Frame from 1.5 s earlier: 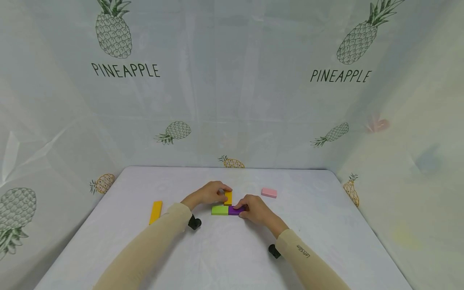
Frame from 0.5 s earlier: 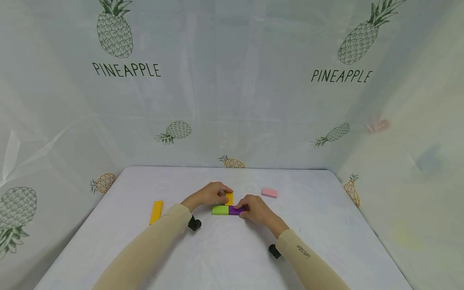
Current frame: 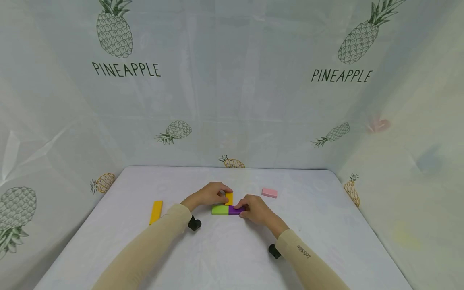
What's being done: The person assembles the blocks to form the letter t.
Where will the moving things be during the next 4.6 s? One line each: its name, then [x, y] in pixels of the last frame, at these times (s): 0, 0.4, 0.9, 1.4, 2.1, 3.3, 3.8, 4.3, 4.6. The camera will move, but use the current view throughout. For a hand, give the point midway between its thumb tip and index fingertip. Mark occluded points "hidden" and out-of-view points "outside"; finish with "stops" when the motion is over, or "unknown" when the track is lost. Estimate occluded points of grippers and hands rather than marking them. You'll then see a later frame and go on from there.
left hand: [231, 199] [231, 199] [231, 199] [226, 194] [201, 189] [156, 202] [152, 213] [153, 219] [153, 221]

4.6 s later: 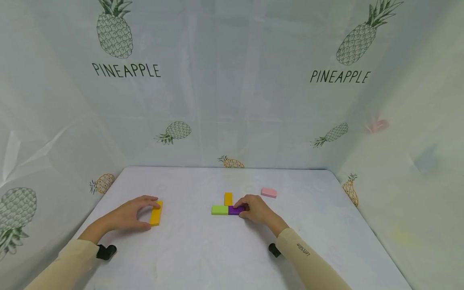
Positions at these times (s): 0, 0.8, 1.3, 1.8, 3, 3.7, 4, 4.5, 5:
long yellow block: [157, 213] [156, 214] [157, 214] [159, 214] [176, 217] [183, 221] [185, 222] [192, 224] [201, 224]
left hand: [153, 221] [153, 221] [156, 220] [158, 221] [174, 225] [182, 229] [185, 229] [192, 231] [201, 231]

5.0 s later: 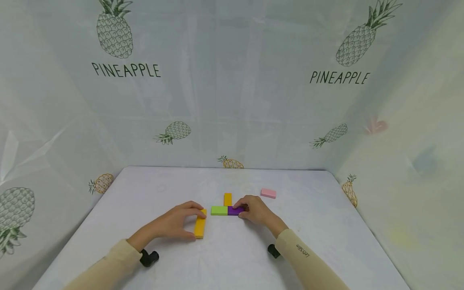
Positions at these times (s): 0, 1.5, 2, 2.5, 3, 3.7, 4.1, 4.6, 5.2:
long yellow block: [201, 224] [226, 230] [226, 232] [227, 232] [227, 232] [227, 231] stops
left hand: [201, 232] [228, 239] stops

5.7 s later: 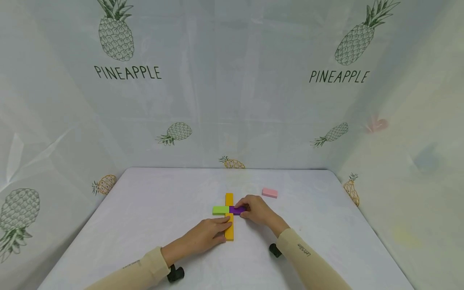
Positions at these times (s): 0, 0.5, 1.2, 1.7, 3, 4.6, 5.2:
right hand: [238, 214] [238, 214] [238, 214] [238, 214] [254, 218] [291, 256] [290, 258]

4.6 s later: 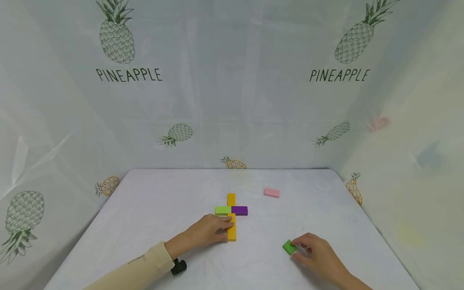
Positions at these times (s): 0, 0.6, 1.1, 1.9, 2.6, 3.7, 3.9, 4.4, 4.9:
green square block: [289, 247] [289, 247] [288, 247] [279, 248] [257, 246] [239, 246] [238, 246] stops
right hand: [294, 255] [292, 257] [292, 256] [282, 255] [260, 253] [240, 254] [239, 254] stops

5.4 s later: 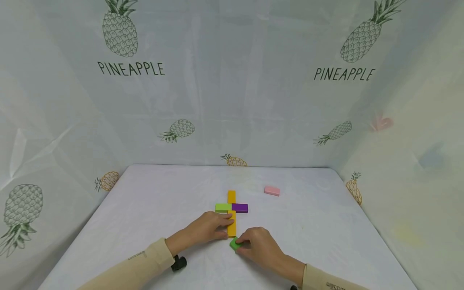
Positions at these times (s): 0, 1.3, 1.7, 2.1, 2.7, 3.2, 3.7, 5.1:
right hand: [236, 252] [236, 252] [245, 236] [263, 210] [275, 194] [276, 194] [275, 194] [280, 200]

